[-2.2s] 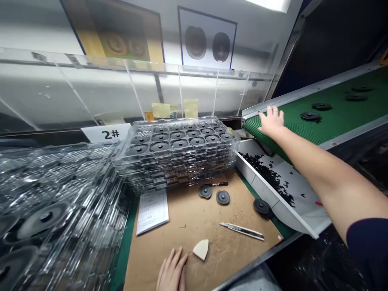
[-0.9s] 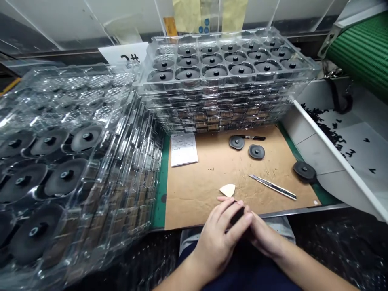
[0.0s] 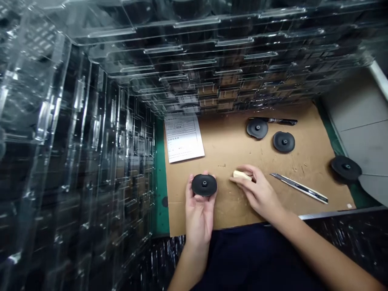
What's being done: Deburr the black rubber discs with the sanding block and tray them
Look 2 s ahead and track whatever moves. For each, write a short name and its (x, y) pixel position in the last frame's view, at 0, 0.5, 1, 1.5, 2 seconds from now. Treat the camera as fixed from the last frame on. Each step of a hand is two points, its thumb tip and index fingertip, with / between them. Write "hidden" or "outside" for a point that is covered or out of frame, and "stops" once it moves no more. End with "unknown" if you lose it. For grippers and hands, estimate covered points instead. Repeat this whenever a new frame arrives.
black rubber disc: (204, 185) (203, 183) (203, 183) (204, 184) (214, 194)
cream triangular sanding block: (242, 175) (215, 172) (212, 183) (212, 195) (247, 160)
left hand: (197, 194)/(194, 178) (201, 191)/(194, 177) (203, 190)/(195, 178) (203, 191)/(195, 178) (212, 206)/(203, 179)
right hand: (242, 186)/(231, 178) (219, 176)/(213, 173) (215, 183)/(207, 182) (216, 184)/(209, 183) (249, 164)/(242, 154)

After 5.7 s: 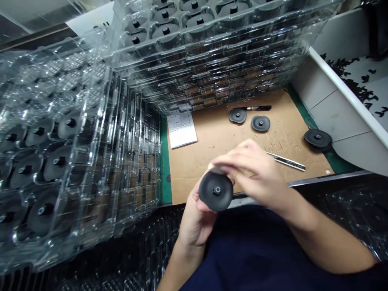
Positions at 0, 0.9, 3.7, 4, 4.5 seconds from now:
black rubber disc: (216, 191) (210, 187) hidden hidden (205, 183)
cream triangular sanding block: (216, 169) (197, 169) (193, 199) (190, 198) (231, 181)
left hand: (202, 207)/(209, 172) (205, 199)/(202, 170) unknown
right hand: (226, 172)/(213, 170) (216, 181)/(201, 174) (211, 193)/(198, 195) (205, 189)/(193, 191) (229, 176)/(224, 176)

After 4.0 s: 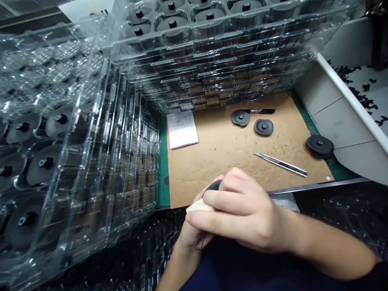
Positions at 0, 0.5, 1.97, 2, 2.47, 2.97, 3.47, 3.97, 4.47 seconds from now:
black rubber disc: hidden (210, 189) (219, 193) (219, 192) (217, 195) (217, 196) (211, 191) (208, 178) (209, 188)
cream triangular sanding block: (198, 208) (234, 186) (207, 178) (217, 170) (237, 166) (200, 178) (235, 170) (192, 189) (234, 175)
right hand: (215, 198)/(201, 199) (233, 180)/(227, 180) (226, 175)/(210, 180) (229, 171)/(215, 173) (241, 169)/(231, 162) (220, 179)/(203, 178) (236, 171)/(228, 165) (212, 203)/(194, 193) (234, 174)/(227, 170)

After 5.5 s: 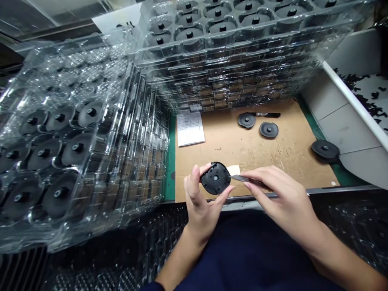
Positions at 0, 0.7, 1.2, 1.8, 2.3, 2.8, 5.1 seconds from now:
black rubber disc: (215, 178) (212, 179) (212, 179) (216, 180) (222, 180) (224, 183) hidden
silver utility knife: (258, 183) (261, 190) (262, 192) (251, 183) (257, 177) (262, 181) (275, 161)
left hand: (228, 189)/(197, 170) (226, 190)/(193, 172) (226, 190)/(193, 172) (228, 190)/(200, 172) (232, 189)/(210, 174) (235, 196)/(211, 174) (306, 243)/(320, 238)
right hand: (250, 185)/(242, 177) (244, 187)/(237, 179) (244, 194)/(235, 187) (236, 185)/(232, 184) (238, 181)/(237, 187) (240, 187)/(240, 193) unknown

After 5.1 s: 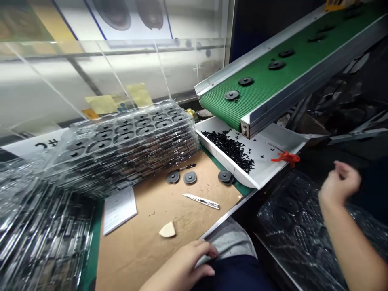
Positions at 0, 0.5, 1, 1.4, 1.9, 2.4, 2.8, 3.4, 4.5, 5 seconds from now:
black rubber disc: (232, 95) (228, 98) (188, 127) (151, 244) (129, 243) (135, 237) (134, 239) (138, 240) (126, 268) (124, 267)
cream triangular sanding block: (168, 230) (168, 230) (168, 230) (168, 230) (158, 250) (140, 234) (137, 234) (131, 224) (102, 284) (113, 256)

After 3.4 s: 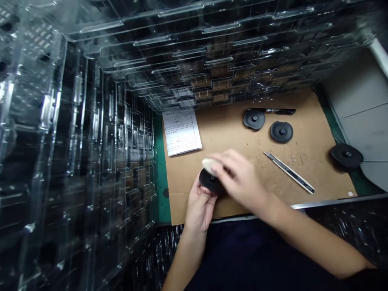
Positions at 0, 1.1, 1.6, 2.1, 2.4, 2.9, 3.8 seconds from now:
black rubber disc: (210, 180) (239, 249) (235, 245) (231, 240) (228, 237) (218, 223) (238, 236)
cream triangular sanding block: (210, 166) outside outside (243, 249) (245, 201) (235, 285) outside
left hand: (208, 186)/(204, 168) (256, 274)/(232, 214) unknown
right hand: (220, 169)/(210, 163) outside outside/(247, 290) (266, 248)/(240, 237) (246, 197)/(238, 193) (236, 264)/(217, 263) (261, 282)/(233, 272)

